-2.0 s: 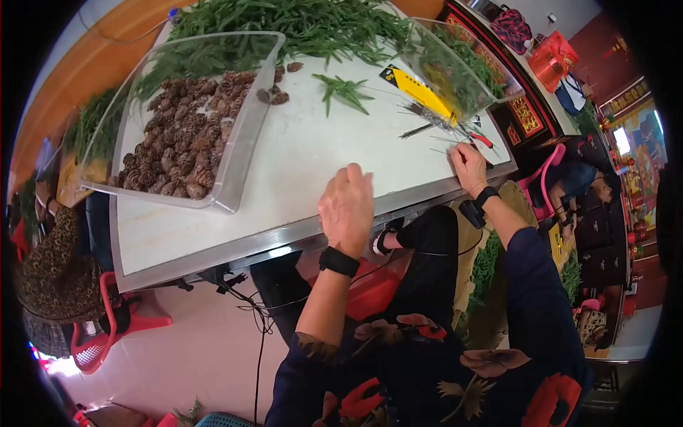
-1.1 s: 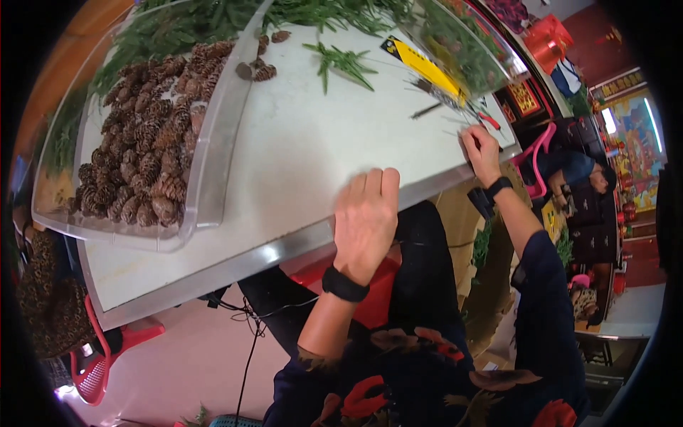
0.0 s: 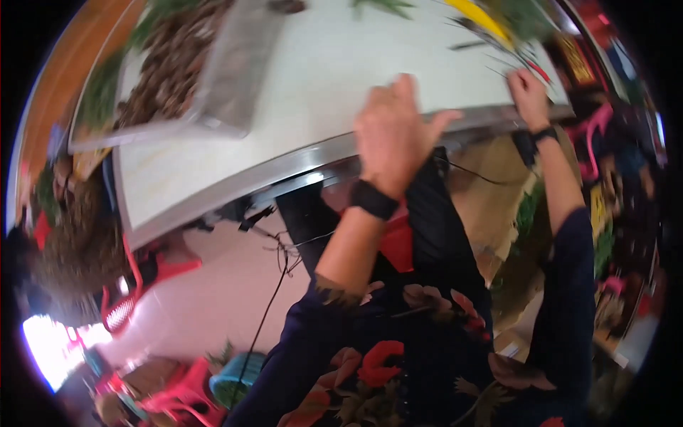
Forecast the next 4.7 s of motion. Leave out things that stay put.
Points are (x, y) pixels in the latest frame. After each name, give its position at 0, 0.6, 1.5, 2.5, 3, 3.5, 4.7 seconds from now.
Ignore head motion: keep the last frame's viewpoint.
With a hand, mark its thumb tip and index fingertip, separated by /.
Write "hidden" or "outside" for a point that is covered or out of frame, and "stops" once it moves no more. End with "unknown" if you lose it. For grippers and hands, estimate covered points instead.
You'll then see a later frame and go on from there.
red and black needle-nose pliers: (533, 66) (533, 66) (533, 66) (524, 70) (530, 94) (465, 36) (448, 122)
green artificial pine sprig: (381, 5) (381, 5) (344, 13) (403, 82) (389, 83) (389, 93) (370, 99)
left hand: (444, 112)/(410, 102) (409, 105)/(396, 106) outside (410, 74)/(396, 59) (408, 72)/(395, 66) (412, 88)/(404, 81) (400, 95)/(389, 91)
right hand: (512, 76)/(515, 82) (502, 73)/(505, 80) (499, 77)/(505, 86) (527, 91)/(525, 67) (524, 104)/(524, 88) (441, 68)/(439, 54) (449, 142)/(452, 138)

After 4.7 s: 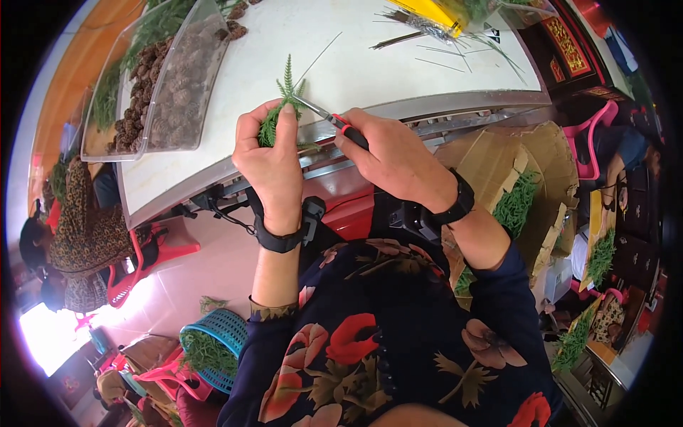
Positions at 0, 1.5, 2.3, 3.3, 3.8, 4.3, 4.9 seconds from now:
red and black needle-nose pliers: (337, 122) (326, 115) (330, 102) (329, 104) (346, 106) (340, 107) (439, 54)
green artificial pine sprig: (282, 110) (316, 145) (294, 99) (304, 118) (329, 145) (318, 120) (302, 102)
left hand: (286, 107)/(281, 105) (308, 133)/(312, 121) (307, 112)/(304, 109) (308, 111)/(301, 103) (318, 119)/(318, 112) (318, 112)/(313, 106) (270, 75)/(282, 73)
right hand: (341, 140)/(352, 135) (343, 114)/(332, 100) (346, 118)/(356, 109) (343, 121)/(347, 112) (363, 103)/(359, 91) (346, 128)/(355, 120) (429, 65)/(428, 66)

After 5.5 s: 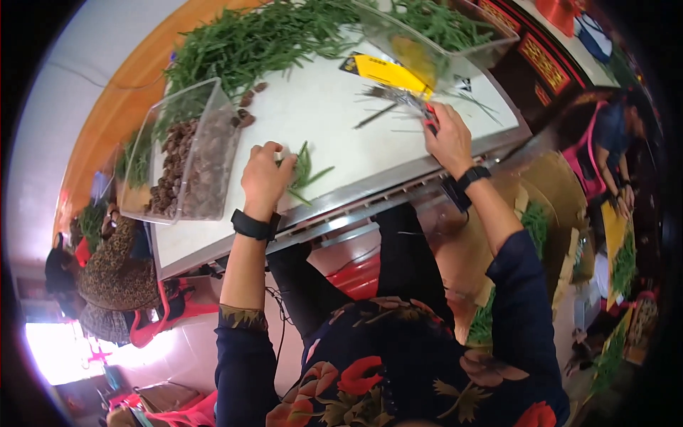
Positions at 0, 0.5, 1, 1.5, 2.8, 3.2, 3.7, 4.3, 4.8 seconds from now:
red and black needle-nose pliers: (427, 112) (419, 120) (416, 121) (420, 123) (347, 162) (358, 169) (408, 157) (442, 175) (374, 196)
green artificial pine sprig: hidden hidden hidden (262, 24) (305, 172) (337, 171) (378, 168) (404, 200) (354, 240)
left hand: (289, 155)/(277, 149) (285, 93)/(276, 97) (239, 64)/(236, 62) (259, 19)/(258, 18) (298, 182)/(293, 163) (324, 164)/(323, 156) (356, 144)/(361, 147) (383, 165)/(393, 172) (325, 207)/(337, 210)
right hand: (427, 121)/(430, 104) (425, 132)/(424, 110) (428, 133)/(425, 114) (426, 133)/(425, 116) (323, 176)/(328, 168) (349, 179)/(356, 166) (416, 172)/(415, 151) (452, 186)/(448, 164) (391, 204)/(378, 185)

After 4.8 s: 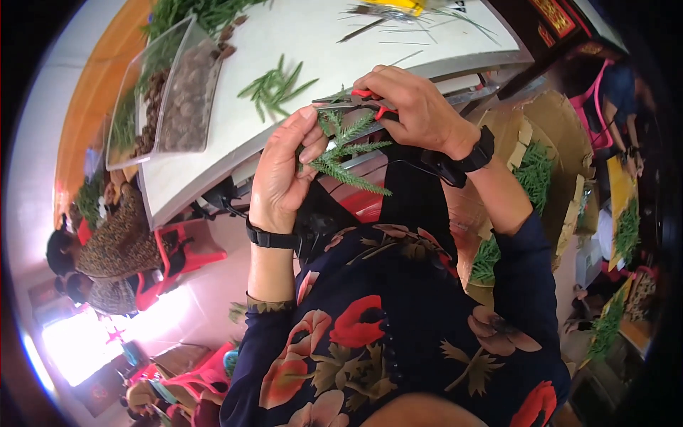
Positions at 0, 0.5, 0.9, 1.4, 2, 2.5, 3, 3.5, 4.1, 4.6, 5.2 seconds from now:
red and black needle-nose pliers: (361, 101) (296, 119) (333, 86) (347, 87) (354, 88) (368, 88) (366, 92) (363, 71) (385, 82) (381, 70) (435, 18)
green artificial pine sprig: (338, 146) (288, 163) (312, 113) (336, 124) (338, 91) (352, 134) (344, 98) (350, 95) (369, 117) (366, 99) (352, 101)
left hand: (305, 111)/(319, 115) (267, 137)/(278, 133) (305, 97)/(303, 93) (320, 99)/(324, 92) (338, 86)/(326, 80) (338, 97)/(353, 95) (350, 91)/(344, 85) (340, 74)/(340, 74) (352, 90)/(360, 90) (354, 68)/(354, 68) (334, 72)/(340, 76)
right hand: (380, 111)/(364, 89) (307, 111)/(286, 105) (350, 96)/(335, 82) (359, 81)/(346, 66) (364, 113)/(365, 99) (377, 81)/(365, 63) (379, 117)/(377, 108) (375, 82)/(386, 78) (400, 89)/(393, 68) (392, 93)/(395, 78) (431, 28)/(444, 34)

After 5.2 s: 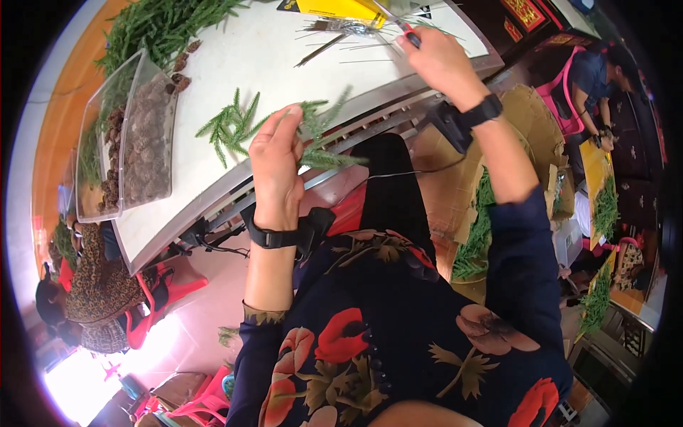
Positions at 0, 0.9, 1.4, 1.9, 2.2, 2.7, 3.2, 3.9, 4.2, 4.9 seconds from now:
red and black needle-nose pliers: (403, 29) (401, 39) (402, 39) (401, 42) (400, 42) (403, 47) (403, 47) (400, 38) (430, 22) (397, 109)
green artificial pine sprig: (318, 133) (237, 121) (249, 112) (254, 108) (245, 111) stops
green artificial pine sprig: hidden hidden hidden hidden hidden outside outside (280, 70) (366, 110) (376, 108)
left hand: (297, 104)/(304, 105) (217, 107)/(209, 104) (259, 136)/(222, 107) (267, 126)/(220, 103) (243, 96)/(207, 68) outside outside (246, 63)/(256, 54) (337, 93)/(344, 88) (349, 97)/(353, 100)
right hand: (399, 41)/(412, 45) (403, 48)/(408, 31) (402, 49)/(409, 32) (405, 53)/(409, 34) (404, 54)/(409, 35) (406, 56)/(411, 39) (407, 58)/(413, 40) (403, 47)/(399, 33) (424, 33)/(429, 37) (406, 131)/(415, 112)

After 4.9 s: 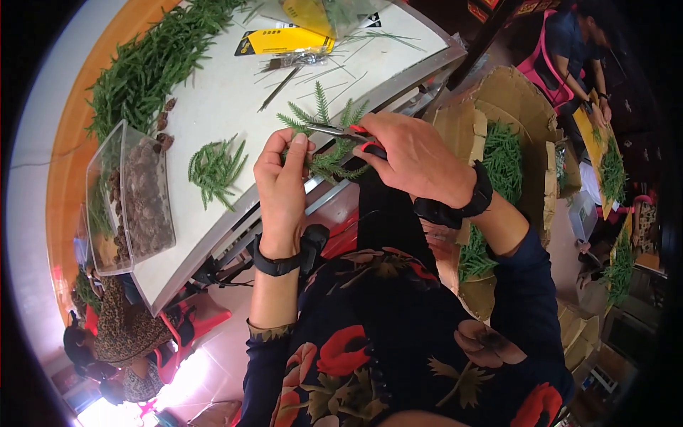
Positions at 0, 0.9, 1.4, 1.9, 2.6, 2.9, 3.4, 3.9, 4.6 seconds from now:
red and black needle-nose pliers: (352, 135) (365, 145) (360, 157) (355, 160) (360, 151) (358, 149) (363, 138) (379, 46) (377, 58)
green artificial pine sprig: (330, 139) (346, 210) (361, 202) (357, 201) (354, 198) (359, 194) (366, 180) (350, 169) (207, 165)
left hand: (301, 135)/(307, 136) (326, 162)/(342, 164) (342, 167)/(358, 166) (345, 167)/(355, 170) (346, 163)/(355, 161) (346, 162)/(354, 160) (342, 150)/(348, 156) (323, 153)/(326, 156) (178, 170)/(184, 162)
right hand: (365, 154)/(371, 133) (385, 146)/(361, 128) (374, 150)/(358, 132) (372, 153)/(356, 138) (386, 148)/(360, 129) (383, 151)/(362, 137) (387, 141)/(376, 124) (368, 57)/(379, 64) (369, 60)/(364, 68)

